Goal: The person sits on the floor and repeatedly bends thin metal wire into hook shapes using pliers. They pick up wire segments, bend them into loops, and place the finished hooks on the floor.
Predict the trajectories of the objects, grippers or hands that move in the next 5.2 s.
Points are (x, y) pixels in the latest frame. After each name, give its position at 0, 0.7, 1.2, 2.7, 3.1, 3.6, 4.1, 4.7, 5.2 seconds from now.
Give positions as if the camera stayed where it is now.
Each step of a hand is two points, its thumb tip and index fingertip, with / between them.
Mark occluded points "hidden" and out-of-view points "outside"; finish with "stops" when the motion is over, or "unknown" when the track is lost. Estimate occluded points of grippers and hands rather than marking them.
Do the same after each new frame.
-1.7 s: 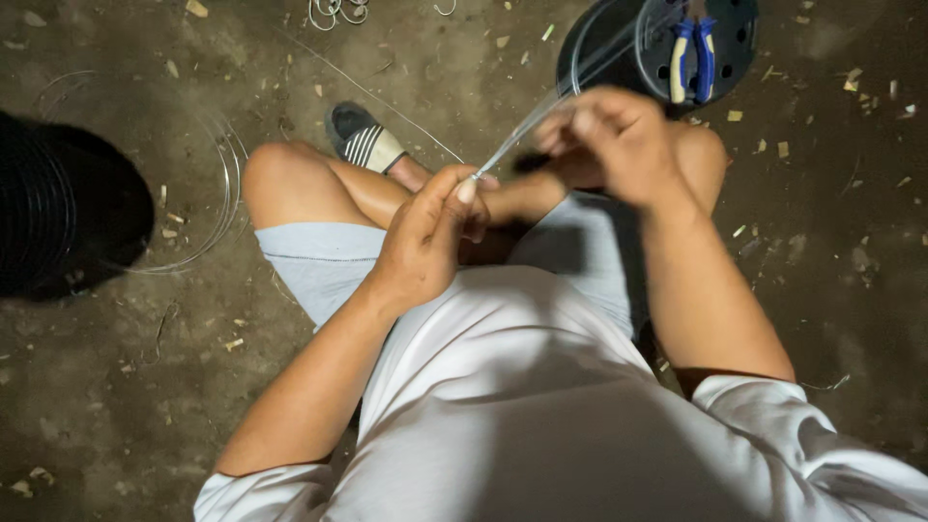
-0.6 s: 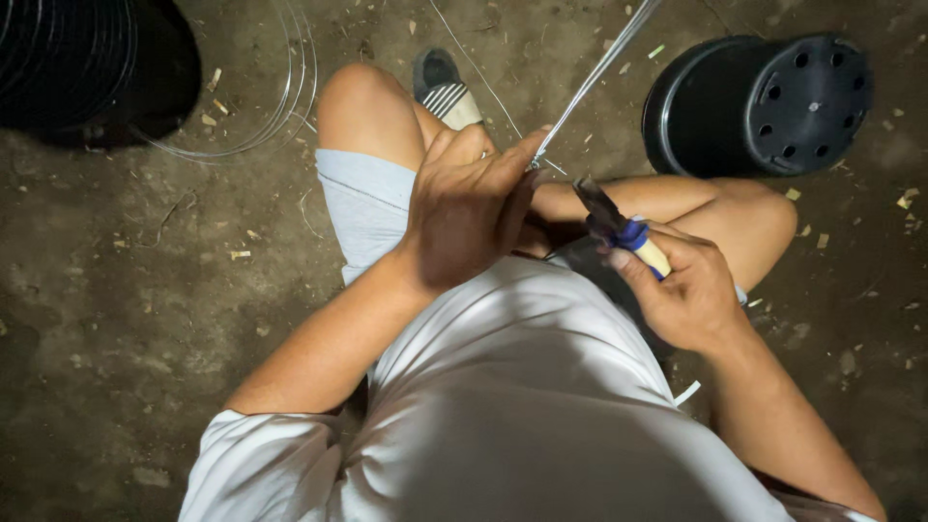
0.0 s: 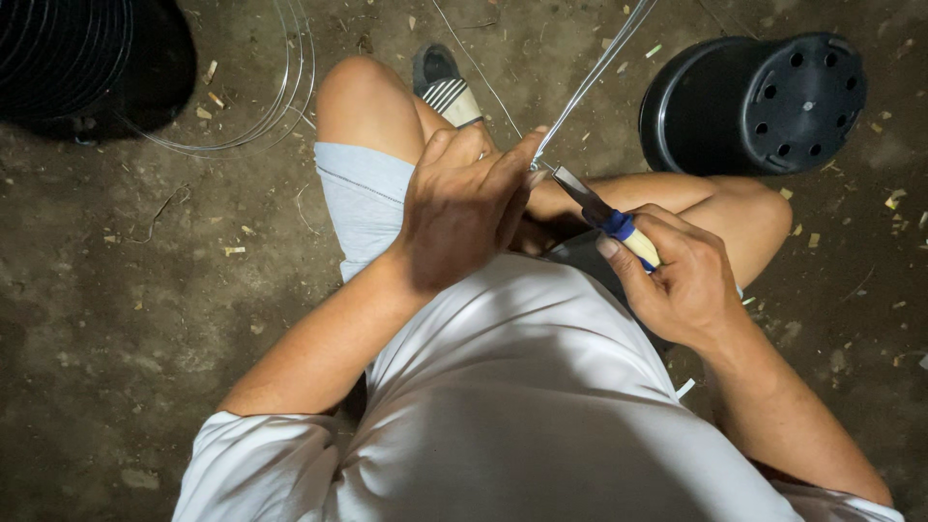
blue and cream handled pliers: (612, 220) (616, 232) (626, 231) (629, 220) (626, 213) (632, 225) (641, 231) (631, 223) (633, 224)
metal hook with long wire strands: (583, 91) (601, 103) (633, 132) (632, 120) (621, 109) (626, 126) (627, 123) (635, 119) (633, 136)
left hand: (537, 179)/(542, 127) (532, 176)/(527, 191) (529, 171)/(544, 206) (538, 145)/(557, 192) (555, 201)/(545, 175) (552, 192)/(553, 219) (588, 210)/(570, 191) (563, 184)/(562, 198) (546, 171)/(573, 211)
right hand: (604, 246)/(616, 241) (618, 254)/(628, 246) (623, 244)/(634, 245) (633, 234)/(649, 239) (630, 233)/(648, 236) (637, 243)/(655, 245) (640, 239)/(644, 237) stops

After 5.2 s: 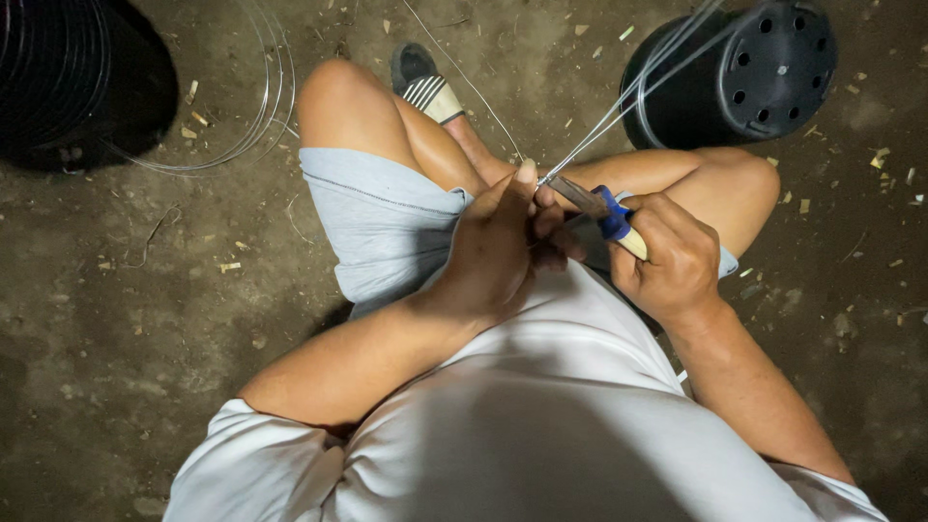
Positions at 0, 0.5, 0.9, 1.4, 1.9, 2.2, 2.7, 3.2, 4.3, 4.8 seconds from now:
metal hook with long wire strands: (603, 126) (596, 124) (602, 131) (604, 122) (612, 115) (620, 122) (622, 127) (622, 129) (621, 103) (616, 102)
left hand: (519, 167)/(549, 205) (528, 169)/(542, 208) (530, 170)/(548, 211) (540, 162)/(552, 205) (544, 161)/(556, 201) (540, 155)/(561, 197) (543, 198)/(540, 162) (545, 209)/(547, 215) (542, 181)/(548, 142) (545, 182)/(551, 160)
right hand: (616, 227)/(625, 228) (619, 225)/(628, 225) (619, 226)/(628, 230) (608, 217)/(611, 215) (611, 223)/(617, 220) (619, 220)/(622, 221) (620, 224)/(636, 227) (629, 228)/(641, 235) (601, 232)/(605, 204) (603, 229)/(608, 202)

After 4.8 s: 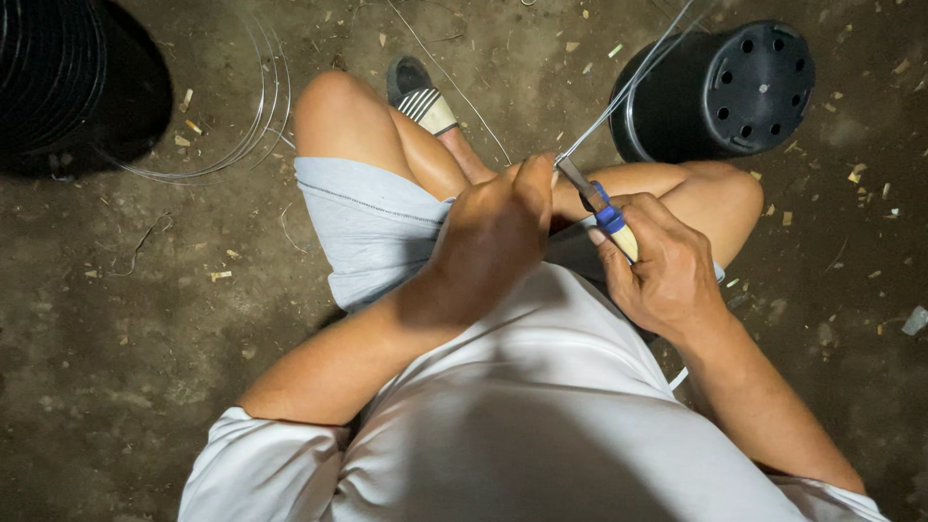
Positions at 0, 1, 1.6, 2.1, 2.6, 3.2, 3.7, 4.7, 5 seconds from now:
blue and cream handled pliers: (603, 212) (607, 220) (612, 231) (616, 231) (621, 218) (613, 218) (589, 236) (590, 242) (594, 243)
metal hook with long wire strands: (606, 115) (638, 126) (653, 135) (652, 138) (636, 123) (609, 100) (633, 97) (649, 119) (655, 117)
left hand: (539, 190)/(545, 169) (557, 181)/(560, 206) (552, 183)/(571, 218) (553, 192)/(574, 227) (576, 194)/(562, 185) (540, 161)/(573, 172) (541, 159)/(583, 150) (545, 167)/(577, 172) (545, 171)/(579, 174)
right hand: (596, 236)/(600, 210) (595, 244)/(589, 213) (603, 247)/(601, 240) (606, 243)/(609, 235) (609, 228)/(608, 223) (614, 248)/(586, 229) (635, 275)/(581, 254) (638, 260)/(624, 280) (639, 268)/(637, 293)

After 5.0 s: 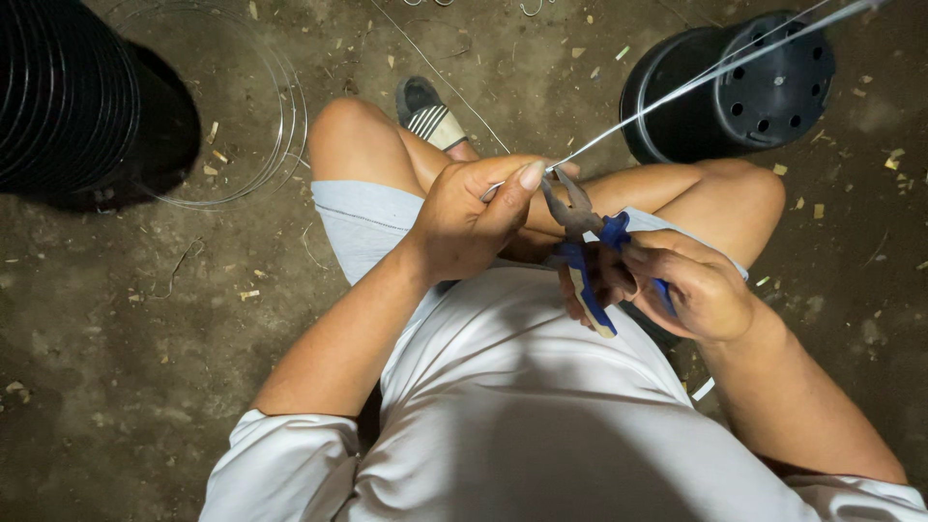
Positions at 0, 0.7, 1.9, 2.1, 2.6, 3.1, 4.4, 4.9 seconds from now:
blue and cream handled pliers: (594, 242) (722, 188) (765, 149) (760, 148) (749, 151) (743, 160) (663, 147) (775, 85)
metal hook with long wire strands: (641, 113) (626, 113) (697, 138) (695, 135) (686, 141) (683, 146) (630, 159) (530, 120)
left hand: (533, 174)/(571, 175) (562, 189)/(578, 158) (606, 203)/(618, 173) (598, 207)/(615, 180) (596, 192)/(613, 207) (591, 196)/(615, 213) (574, 203)/(579, 208) (491, 194)/(494, 202)
right hand: (642, 264)/(641, 289) (656, 211)/(666, 236) (670, 164)/(688, 171) (665, 164)/(696, 198) (664, 167)/(690, 202) (657, 173)/(686, 210) (622, 171)/(638, 183) (756, 97)/(757, 101)

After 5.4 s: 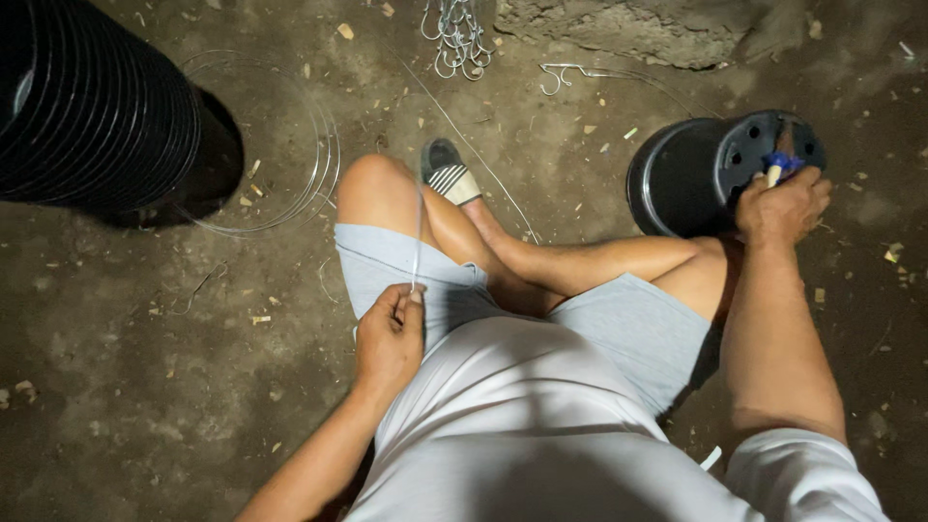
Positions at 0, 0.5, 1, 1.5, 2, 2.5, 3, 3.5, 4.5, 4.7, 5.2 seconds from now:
blue and cream handled pliers: (780, 162) (778, 169) (784, 173) (757, 164) stops
metal hook with long wire strands: (419, 232) (418, 46) hidden hidden hidden hidden hidden hidden hidden hidden hidden
metal hook with eyelet: (560, 74) (560, 74) (560, 74) (560, 74) (560, 74) (560, 74) (565, 77) (609, 47) (718, 257) (718, 266) (538, 126)
left hand: (417, 294)/(422, 293) (438, 102)/(431, 98) (440, 79)/(400, 62) (390, 156)/(363, 142) (397, 160)/(378, 152) (399, 164)/(379, 157) (401, 161)/(384, 154) (402, 165)/(385, 163) (648, 245)/(675, 203) (654, 252)/(703, 207) (515, 154)/(524, 129)
right hand: (761, 179)/(801, 174) (752, 186)/(796, 182) (764, 186)/(807, 179) (636, 164)/(641, 154) (538, 122)/(538, 113) (548, 115)/(551, 114) (546, 117)/(549, 115) (633, 75)/(633, 69) (775, 208)/(768, 207) (796, 222)/(781, 229) (608, 139)/(605, 139)

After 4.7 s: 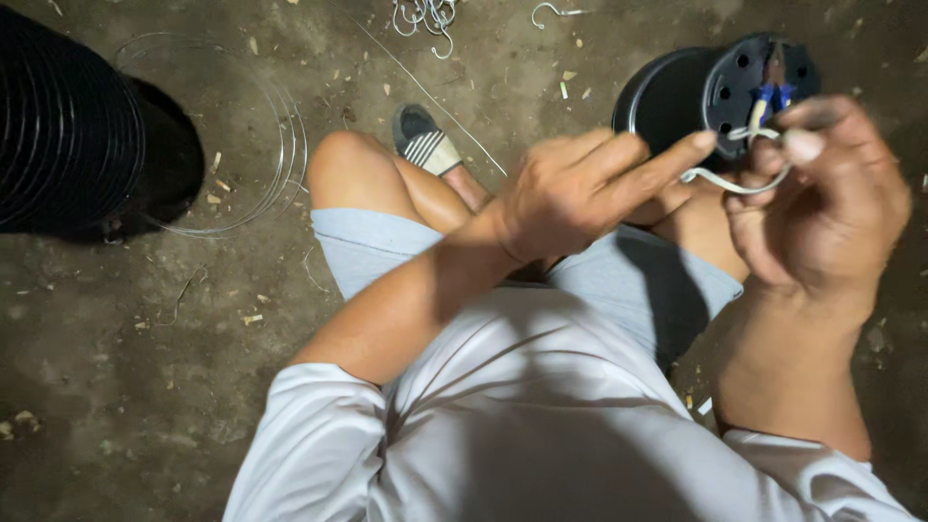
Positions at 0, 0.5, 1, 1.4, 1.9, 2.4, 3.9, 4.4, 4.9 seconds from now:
metal hook with eyelet: (742, 180) (547, 38) (466, 105) (433, 90) (412, 77) (480, 59) hidden hidden hidden
long thin wire strand: (431, 96) (431, 96) (431, 96) (437, 108) (449, 94) hidden (517, 81) (515, 79) hidden
left hand: (665, 186)/(716, 126) (506, 106)/(513, 78) (445, 184)/(459, 186) (431, 173)/(446, 169) (422, 152)/(434, 155) (458, 120)/(468, 117) outside unknown
right hand: (805, 140)/(790, 149) (597, 88)/(593, 89) (514, 182)/(519, 179) (514, 189)/(516, 189) (516, 184)/(514, 169) (555, 180)/(549, 164) (519, 32)/(494, 7) (545, 128)/(528, 132) (706, 127)/(705, 116)

